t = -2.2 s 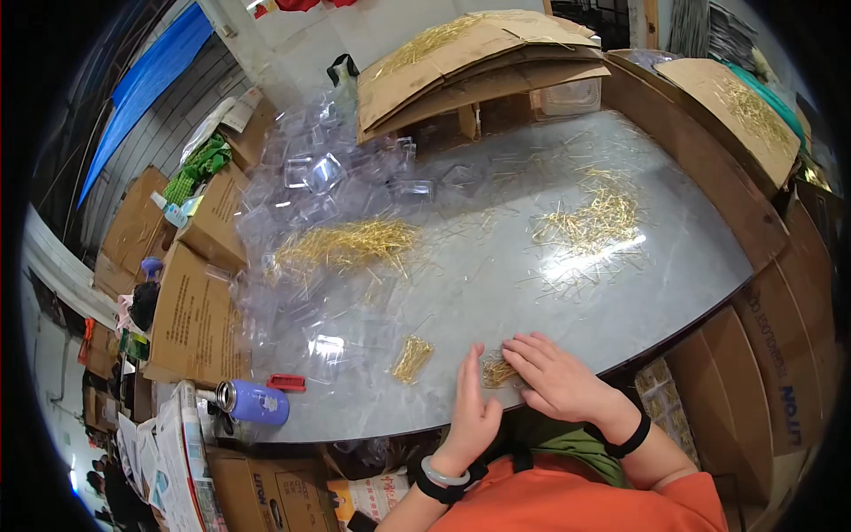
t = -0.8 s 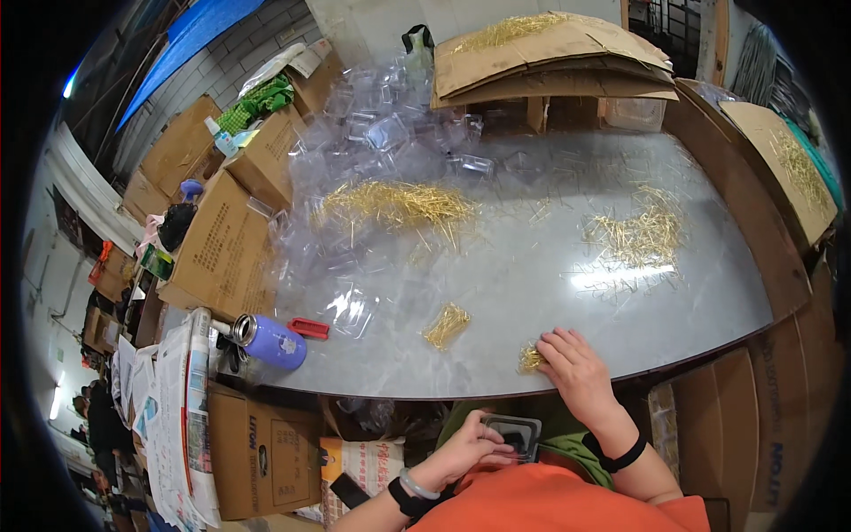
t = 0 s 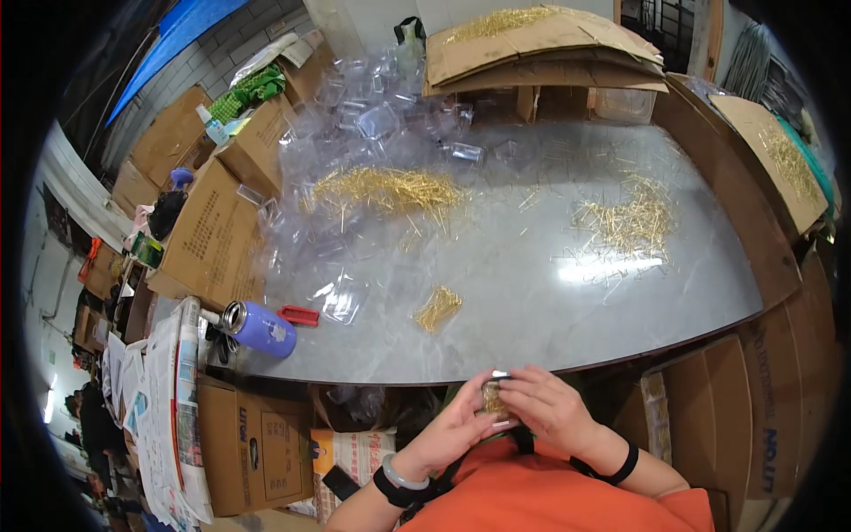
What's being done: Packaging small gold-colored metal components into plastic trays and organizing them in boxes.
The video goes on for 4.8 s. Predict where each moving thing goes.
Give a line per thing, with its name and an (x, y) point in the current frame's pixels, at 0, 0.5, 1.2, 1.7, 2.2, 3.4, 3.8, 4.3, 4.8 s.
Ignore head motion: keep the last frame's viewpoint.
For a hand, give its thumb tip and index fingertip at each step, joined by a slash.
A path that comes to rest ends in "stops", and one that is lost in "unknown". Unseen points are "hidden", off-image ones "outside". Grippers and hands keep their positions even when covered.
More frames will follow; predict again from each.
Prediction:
clear plastic tray: (496, 398) (520, 347) (528, 349) (524, 338) (522, 335) (461, 315) (470, 317) (467, 312) (476, 318)
small bunch of gold pins: (493, 396) (520, 346) (527, 348) (522, 339) (522, 335) (461, 315) (470, 317) (467, 312) (476, 318)
loose cluster of gold pins: (529, 199) (529, 199) (529, 199) (527, 197) (517, 231) (533, 324) (514, 330) (540, 320) (558, 317)
left hand: (495, 412)/(495, 370) (519, 369)/(500, 321) (522, 370)/(519, 330) (523, 370)/(512, 329) (522, 367)/(507, 325) (466, 341)/(459, 311) (488, 342)/(481, 321) (483, 339)/(483, 315) (490, 365)/(493, 331)
right hand: (515, 407)/(505, 391) (537, 348)/(543, 315) (538, 344)/(539, 333) (522, 212)/(526, 192) (511, 251)/(512, 221) (528, 349)/(522, 308) (504, 359)/(500, 321) (527, 330)/(534, 304) (540, 356)/(539, 341)

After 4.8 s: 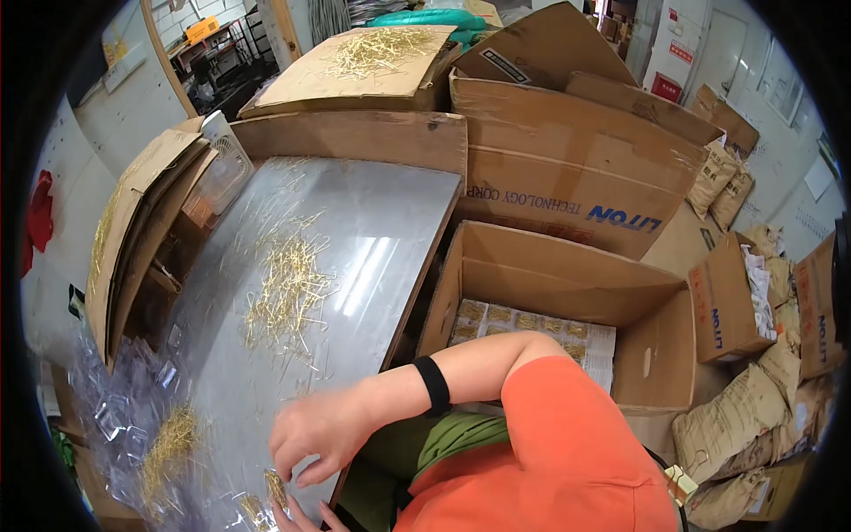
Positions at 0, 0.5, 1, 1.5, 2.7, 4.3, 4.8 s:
left hand: (314, 504)/(286, 488) (317, 516)/(305, 504) (599, 499)/(604, 467) (604, 500)/(601, 495) (614, 428)/(608, 424) (438, 339)/(468, 328) (534, 417)/(550, 382)
right hand: (306, 485)/(294, 478) (297, 505)/(291, 503) (427, 412)/(399, 424) (710, 454)/(706, 473) outside outside outside

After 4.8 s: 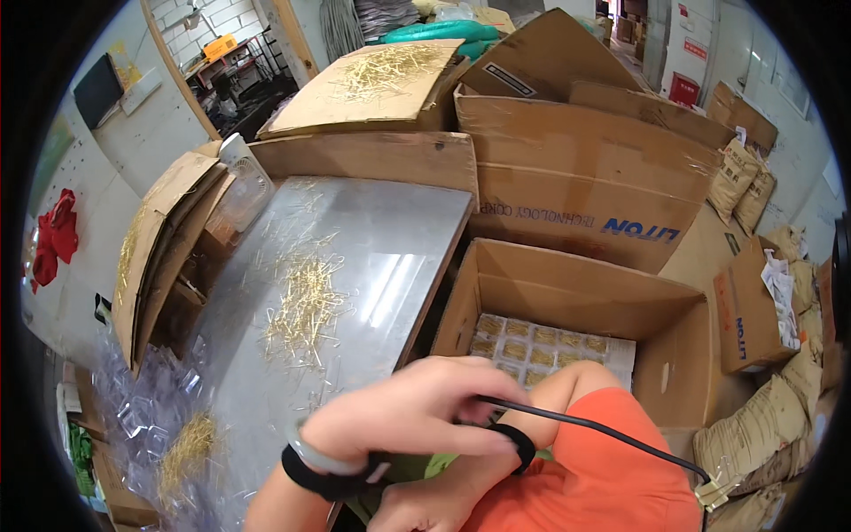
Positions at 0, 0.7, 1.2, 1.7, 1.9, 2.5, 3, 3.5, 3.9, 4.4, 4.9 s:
left hand: (510, 442)/(533, 408) (616, 497)/(623, 477) (587, 503)/(593, 483) (587, 477)/(600, 454) (597, 458)/(607, 441) (618, 509)/(611, 476) (613, 510)/(623, 492) (610, 509)/(625, 495) (607, 512)/(615, 500) (612, 501)/(623, 491) (608, 491)/(616, 483)
right hand: outside (563, 477)/(552, 479) (744, 488)/(722, 529) (723, 472)/(699, 525) (740, 456)/(723, 502) (754, 433)/(743, 470) (733, 448)/(728, 472) (694, 475)/(684, 498) (708, 466)/(711, 477) (715, 430)/(723, 412) (693, 465)/(702, 447)

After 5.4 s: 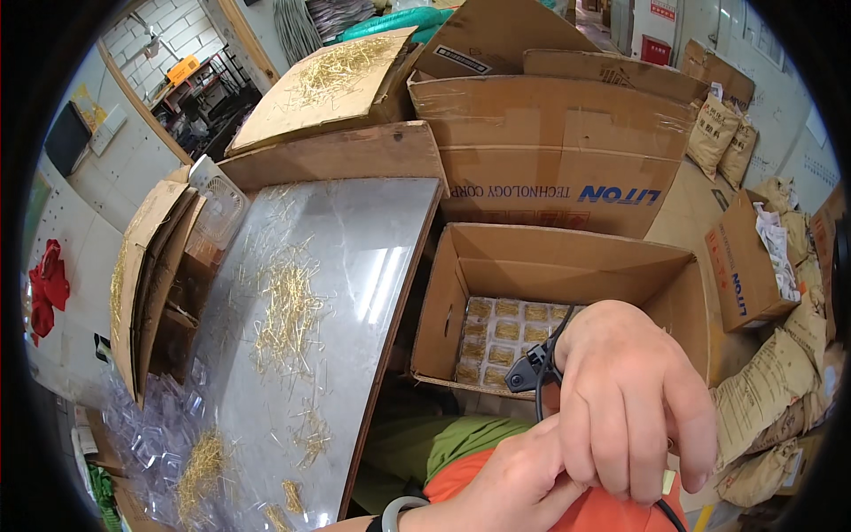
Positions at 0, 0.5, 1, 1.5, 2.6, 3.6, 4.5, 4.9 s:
loose cluster of gold pins: (311, 435) (311, 435) (311, 435) (311, 435) (311, 435) (307, 440) (323, 459) (325, 464)
left hand: (588, 464)/(605, 445) (404, 500)/(406, 485) (430, 474)/(448, 472) (433, 428)/(462, 441) (353, 519)/(350, 519) (353, 479)/(306, 470) (347, 476)/(309, 461) (347, 477)/(310, 462)
right hand: (700, 457)/(695, 483) (604, 161)/(584, 164) (500, 133)/(478, 147) (631, 431)/(622, 449) (316, 338)/(304, 325) (331, 442)/(307, 434) (329, 449)/(300, 412) (339, 455)/(317, 452)

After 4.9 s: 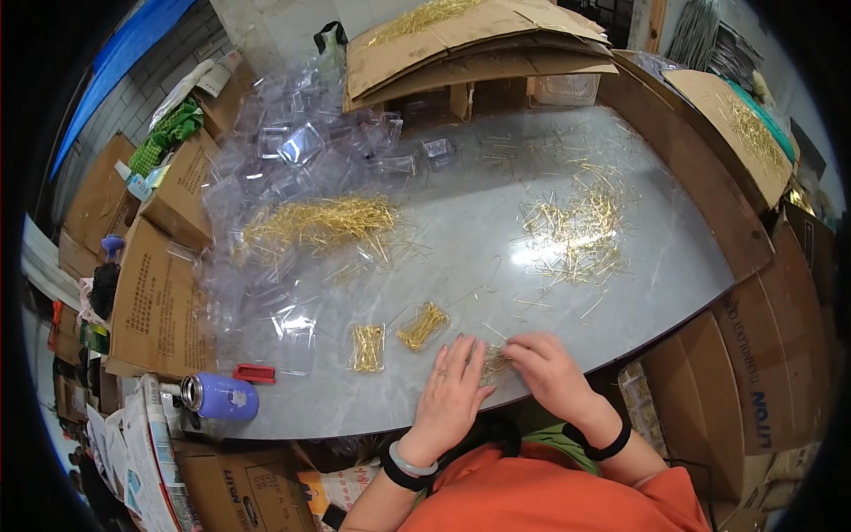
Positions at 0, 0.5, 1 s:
right hand: (517, 369)/(507, 347) (528, 333)/(526, 319) (543, 307)/(550, 276)

